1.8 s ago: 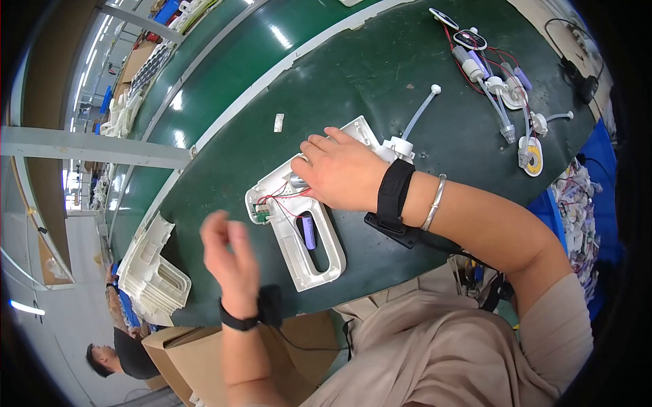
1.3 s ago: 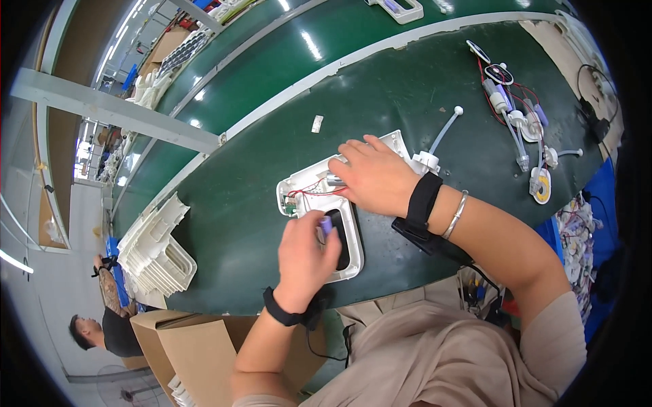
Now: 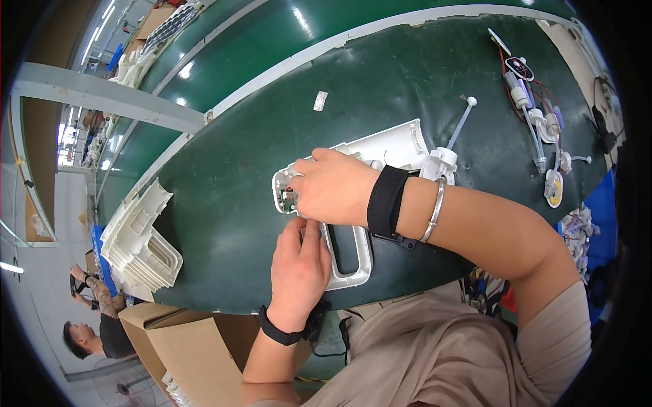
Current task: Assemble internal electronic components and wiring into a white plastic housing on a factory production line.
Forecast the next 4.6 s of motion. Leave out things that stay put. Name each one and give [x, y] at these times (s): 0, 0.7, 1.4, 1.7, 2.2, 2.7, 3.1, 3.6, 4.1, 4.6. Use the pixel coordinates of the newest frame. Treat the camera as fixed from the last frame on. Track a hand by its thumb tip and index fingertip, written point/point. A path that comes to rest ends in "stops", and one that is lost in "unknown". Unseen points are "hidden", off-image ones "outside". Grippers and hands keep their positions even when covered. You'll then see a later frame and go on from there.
white plastic toy gun housing half: [344, 193] [344, 193] [344, 193] [344, 193] [344, 193] [344, 193] [344, 193] [352, 191] [362, 196] [361, 202]
wired motor, battery and tube assembly: [351, 178] [380, 171] [401, 167] [343, 152] [368, 181] [391, 167] [377, 181] [375, 170] [377, 172] [374, 176]
left hand: [320, 243]/[315, 220] [382, 202]/[409, 180] [409, 203]/[423, 194] [330, 143]/[323, 126] [391, 188]/[395, 173] [399, 173]/[398, 165] [383, 183]/[385, 166] [350, 213]/[329, 150] [360, 216]/[330, 152] [364, 221]/[331, 159]
right hand: [318, 207]/[322, 207] [451, 202]/[460, 173] [429, 195]/[430, 159] [418, 188]/[424, 165] [429, 184]/[431, 160] [434, 167]/[429, 138] [403, 176]/[412, 137] [439, 126]/[448, 125] [442, 148]/[458, 150] [422, 199]/[418, 182]

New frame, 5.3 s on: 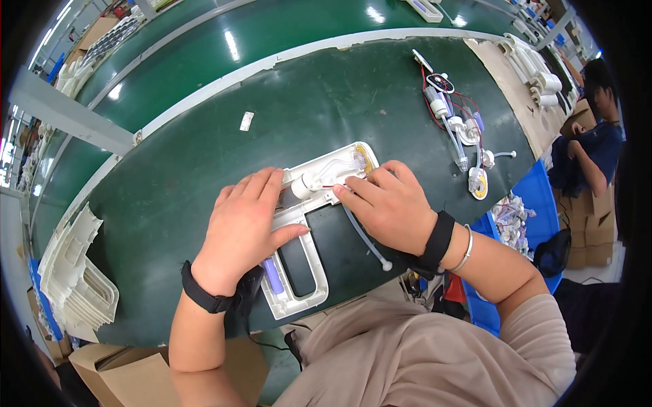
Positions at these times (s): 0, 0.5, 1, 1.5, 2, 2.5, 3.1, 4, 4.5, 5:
white plastic toy gun housing half: [291, 215] [290, 218] [295, 219] [294, 218] [294, 219] [293, 220] [290, 213] [307, 157] [298, 86] [297, 85]
wired motor, battery and tube assembly: [304, 187] [302, 189] [296, 181] [287, 197] [300, 191] [284, 195] [286, 185] [289, 73] stops
left hand: [297, 231]/[281, 174] [273, 220]/[271, 198] [277, 219]/[266, 217] [266, 219]/[253, 193] [299, 211]/[291, 171] [288, 216]/[281, 180] [287, 210]/[279, 181] [314, 256]/[307, 214] [296, 166]/[286, 118] [253, 238]/[236, 184]
right hand: [359, 204]/[344, 190] [321, 200]/[304, 186] [309, 188]/[296, 166] [305, 206]/[290, 187] [329, 211]/[326, 207] [317, 216]/[309, 214] [313, 214]/[309, 210] [378, 192]/[385, 179] [491, 188]/[499, 178] [493, 185]/[492, 177]

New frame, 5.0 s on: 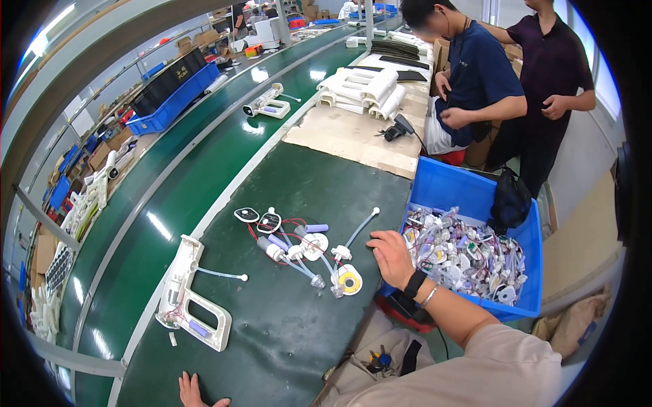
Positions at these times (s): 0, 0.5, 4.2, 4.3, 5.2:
white plastic toy gun housing half: [185, 295] [185, 295] [185, 295] [185, 295] [194, 283]
left hand: [227, 402]/[194, 376] [226, 399]/[193, 375] [225, 396]/[193, 375] [225, 397]/[193, 375] [236, 315]/[223, 291]
right hand: [376, 251]/[371, 245] [376, 251]/[371, 245] [375, 251]/[370, 245] [374, 252]/[370, 245] [325, 279]/[311, 259]

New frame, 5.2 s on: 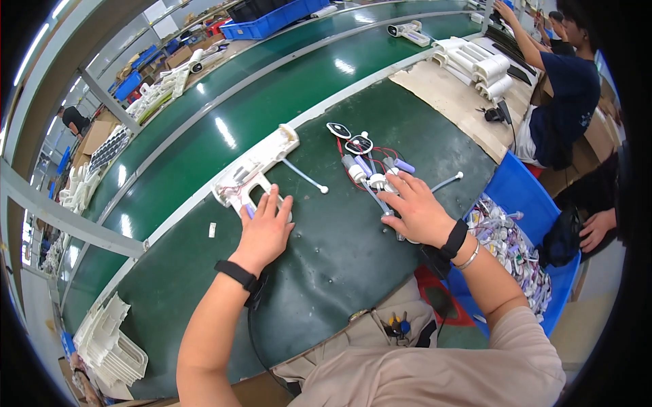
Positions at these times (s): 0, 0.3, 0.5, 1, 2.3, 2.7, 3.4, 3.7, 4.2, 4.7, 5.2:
white plastic toy gun housing half: [257, 181] [284, 161] stops
white plastic toy gun housing half: [118, 332] [118, 332] [118, 332] [126, 322] [222, 297] stops
wired motor, battery and tube assembly: [371, 169] [371, 169] [371, 169] [371, 169] [370, 139] [361, 178] [254, 269] [220, 281] [203, 339] [237, 321] [234, 275]
left hand: [288, 225]/[285, 196] [311, 215]/[304, 182] [184, 245]/[161, 226] [117, 316]/[105, 301] [312, 191]/[304, 156] [331, 133]/[319, 102] [158, 200]/[174, 190] [209, 211]/[212, 207] [136, 311]/[157, 295] [161, 315]/[169, 304] [202, 304]/[192, 299]
right hand: [392, 219]/[388, 194] [402, 208]/[393, 188] [410, 203]/[400, 185] [392, 210]/[386, 187] [373, 98]/[361, 97] [359, 121]/[363, 101] [307, 227]/[304, 215] [263, 339]/[251, 316] [228, 350]/[202, 296] [247, 348]/[235, 321] [236, 285]/[231, 267]

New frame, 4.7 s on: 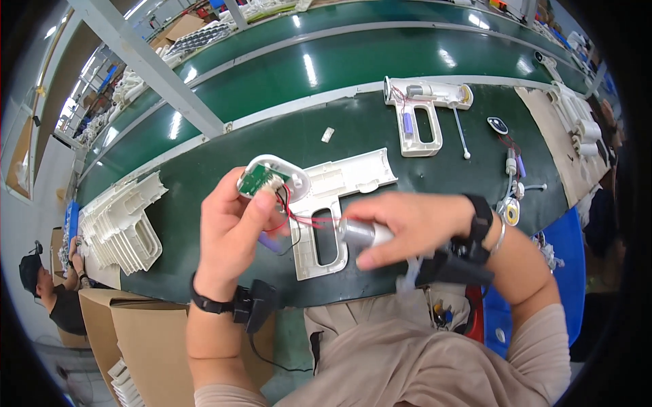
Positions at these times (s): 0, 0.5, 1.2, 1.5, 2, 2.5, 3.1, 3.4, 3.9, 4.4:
wired motor, battery and tube assembly: [363, 233] [333, 189] [323, 197] [322, 197] [319, 202] [317, 202] [309, 201] [317, 193] [320, 203] [321, 203]
left hand: [273, 193]/[281, 184] [279, 208]/[270, 199] [273, 202]/[260, 188] [273, 203]/[259, 186] [266, 212]/[255, 191] [268, 223]/[258, 202] [262, 220]/[252, 193] [260, 214]/[251, 197] [293, 242]/[284, 230] [287, 241]/[285, 229]
right hand: [359, 269]/[344, 234] [334, 200]/[336, 180] [327, 209]/[335, 190] [326, 208]/[335, 190] [329, 213]/[333, 191] [327, 214]/[333, 192] [322, 211]/[327, 190] [324, 211]/[328, 190] [301, 221]/[300, 220] [302, 220]/[307, 221]

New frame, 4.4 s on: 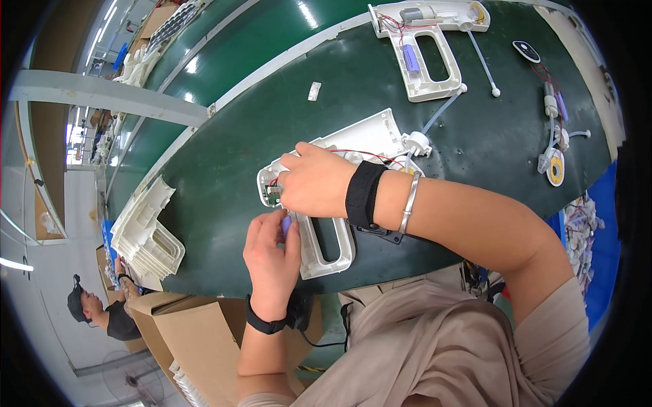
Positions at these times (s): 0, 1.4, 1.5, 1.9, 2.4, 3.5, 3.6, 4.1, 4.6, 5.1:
white plastic toy gun housing half: [320, 195] [320, 195] [320, 195] [320, 195] [320, 195] [320, 195] [320, 195] [332, 185] stops
wired motor, battery and tube assembly: [321, 175] [315, 173] [329, 166] [328, 163] [304, 164] [339, 154] [343, 150] [351, 159] [356, 159] [338, 157]
left hand: [290, 226]/[284, 214] [276, 241]/[272, 219] [244, 256]/[237, 231] [387, 180]/[405, 160] [243, 130]/[258, 110] [303, 173]/[278, 122] [320, 201]/[299, 150] [331, 200]/[306, 155] stops
right hand: [303, 200]/[310, 199] [301, 192]/[300, 186] [384, 170]/[384, 156] [408, 213]/[422, 176] [407, 200]/[409, 161] [399, 106]/[416, 102] [404, 111]/[423, 119] [409, 122]/[431, 117] [415, 127]/[438, 123] [380, 157]/[369, 130]

